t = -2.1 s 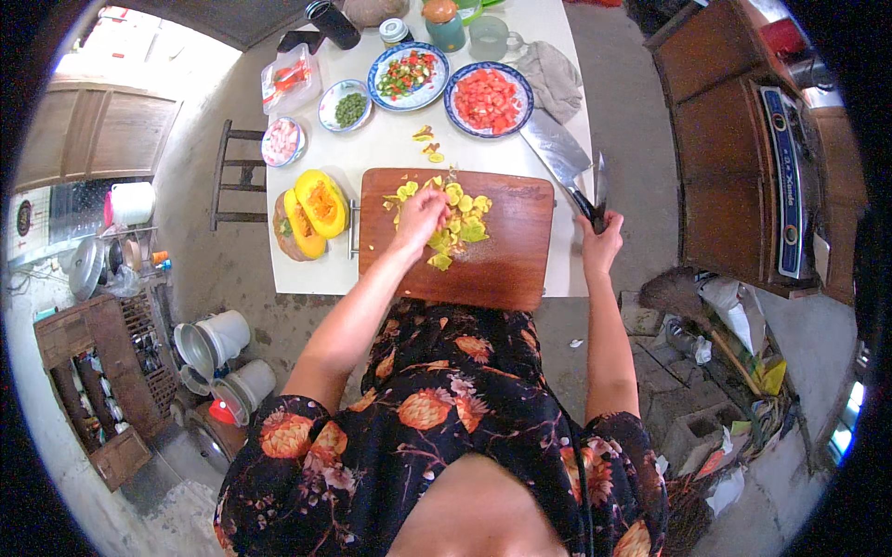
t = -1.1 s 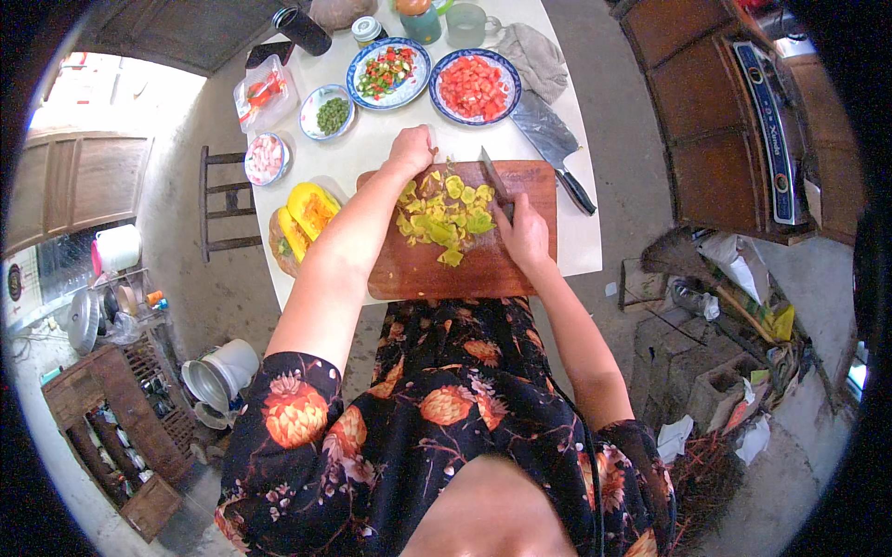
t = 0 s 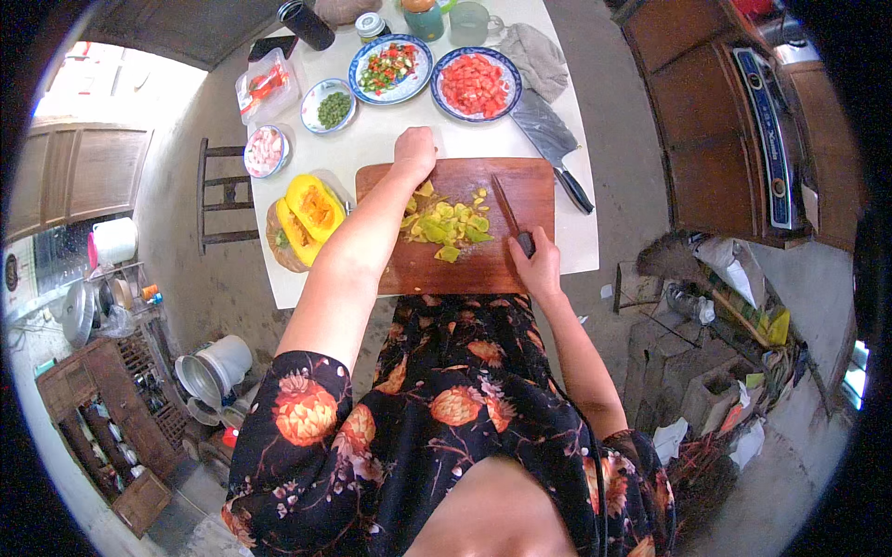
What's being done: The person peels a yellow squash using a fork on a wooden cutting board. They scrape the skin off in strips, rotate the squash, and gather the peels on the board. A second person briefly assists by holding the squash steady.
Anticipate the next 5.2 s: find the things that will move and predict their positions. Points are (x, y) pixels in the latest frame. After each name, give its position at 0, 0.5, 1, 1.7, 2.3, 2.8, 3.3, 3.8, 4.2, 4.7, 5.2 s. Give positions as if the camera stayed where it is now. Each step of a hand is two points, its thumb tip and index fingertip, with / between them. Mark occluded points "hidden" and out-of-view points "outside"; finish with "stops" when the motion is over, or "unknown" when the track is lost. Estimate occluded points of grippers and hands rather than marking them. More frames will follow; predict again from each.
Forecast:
small cleaver with patterned blade: (509, 212) (477, 213) (429, 176) (405, 188) (499, 189) (470, 233) (492, 258) (459, 259) (530, 272) (648, 367) (666, 362)
pile of yellow-green squash peels: (446, 223) (447, 225) (438, 227) (439, 226) (438, 225) (443, 226) (447, 222) (446, 222) (511, 231) (654, 326) (666, 329)
left hand: (434, 149)/(426, 145) (418, 182)/(417, 178) (404, 248)/(392, 233) (416, 280)/(378, 270) (413, 251)/(406, 241) (423, 230)/(415, 213) (471, 248)/(450, 204) (468, 235)/(458, 218) (541, 258)/(543, 244) (672, 358)/(682, 353) (687, 356)/(694, 351)
right hand: (513, 240)/(524, 233) (488, 245)/(496, 230) (455, 190)/(456, 173) (440, 195)/(427, 178) (512, 219)/(516, 203) (478, 260)/(489, 247) (494, 278)/(487, 285) (465, 258)/(450, 264) (537, 280)/(513, 279) (659, 369)/(643, 361) (675, 365)/(665, 355)

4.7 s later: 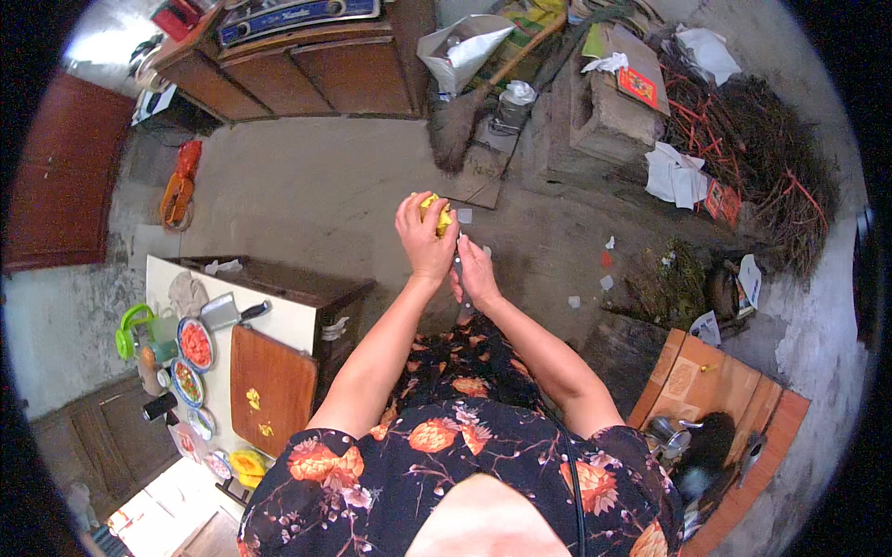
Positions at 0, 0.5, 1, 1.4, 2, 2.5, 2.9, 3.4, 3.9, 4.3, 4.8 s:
small cleaver with patterned blade: (457, 251) (486, 206) (483, 187) (487, 179) (495, 178) (505, 193) (457, 243) (340, 333) (265, 357) (283, 399) (299, 376)
pile of yellow-green squash peels: (436, 216) (471, 184) (478, 183) (482, 178) stops
small bunch of yellow squash scraps: (256, 408) (256, 408) (256, 408) (256, 408) (256, 408) (256, 408) (256, 408) (256, 408) (256, 408) (276, 422) (286, 405)
left hand: (451, 217)/(444, 204) (489, 173)/(484, 162) (488, 166)/(485, 156) (484, 162)/(480, 163) (496, 168)/(490, 162) (472, 162)/(473, 158) (398, 263)/(398, 254) (308, 399)/(306, 394) (291, 408)/(285, 408) (289, 410)/(283, 407) (271, 419)/(269, 412)
right hand: (465, 237)/(448, 255) (496, 192)/(478, 206) (492, 174)/(480, 187) (489, 177)/(488, 184) (497, 176)/(496, 182) (511, 197)/(509, 204) (473, 256)/(475, 262) (362, 340)/(363, 335) (283, 365)/(275, 353) (295, 396)/(285, 389) (318, 387)/(320, 379)

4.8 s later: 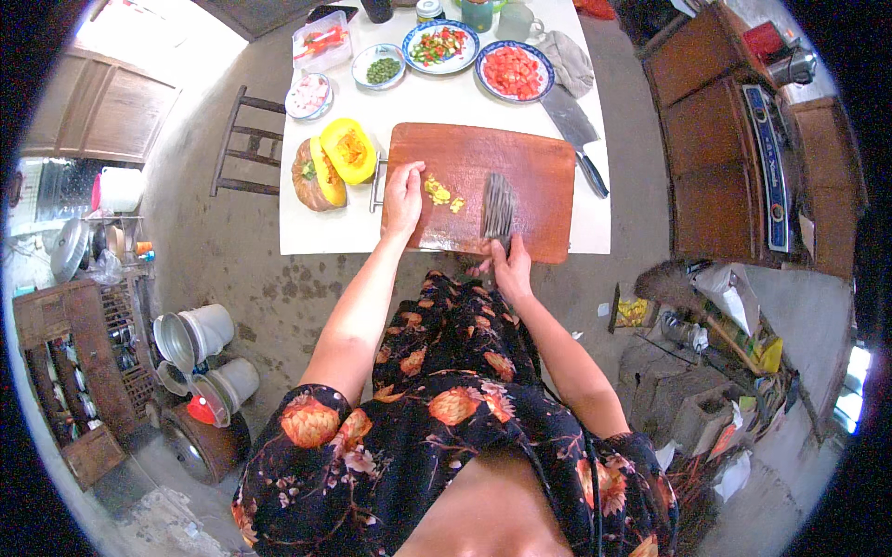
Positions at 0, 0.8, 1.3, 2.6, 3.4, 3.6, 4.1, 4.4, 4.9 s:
small cleaver with patterned blade: (496, 213) (438, 204) (572, 273) (646, 342) (660, 331) (653, 339) (661, 348) (657, 349) (646, 351)
small bunch of yellow squash scraps: (443, 194) (429, 181) (585, 252) (658, 323) hidden hidden hidden hidden hidden
left hand: (416, 174)/(419, 166) (430, 185)/(433, 164) (596, 263)/(602, 237) (647, 333)/(663, 339) (675, 297)/(664, 325) (679, 294)/(662, 324) (679, 323)/(679, 324) (662, 336)/(659, 341) (438, 247)/(446, 260)
right hand: (492, 242)/(497, 239) (434, 230)/(437, 225) (552, 294)/(555, 284) (645, 345)/(642, 346) (652, 342)/(651, 340) (648, 345)/(645, 343) (645, 367)/(655, 361) (647, 386)/(655, 383) (630, 365)/(631, 368)

